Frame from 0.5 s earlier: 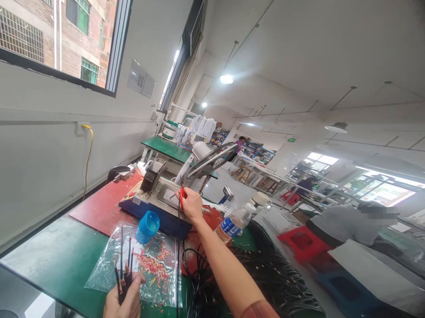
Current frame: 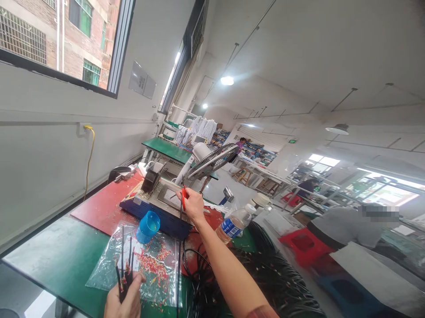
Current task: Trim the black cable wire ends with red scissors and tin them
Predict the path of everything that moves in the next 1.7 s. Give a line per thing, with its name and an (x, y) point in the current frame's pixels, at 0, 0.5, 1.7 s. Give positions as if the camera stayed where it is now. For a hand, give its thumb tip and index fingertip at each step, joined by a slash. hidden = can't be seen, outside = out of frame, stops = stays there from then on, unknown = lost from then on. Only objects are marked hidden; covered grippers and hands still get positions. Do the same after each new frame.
red scissors: (184, 197) (181, 218) (198, 254)
single black cable: (180, 247) (178, 267) (226, 285)
right hand: (177, 191)/(180, 198) (173, 207)/(171, 210) (192, 240)/(192, 252)

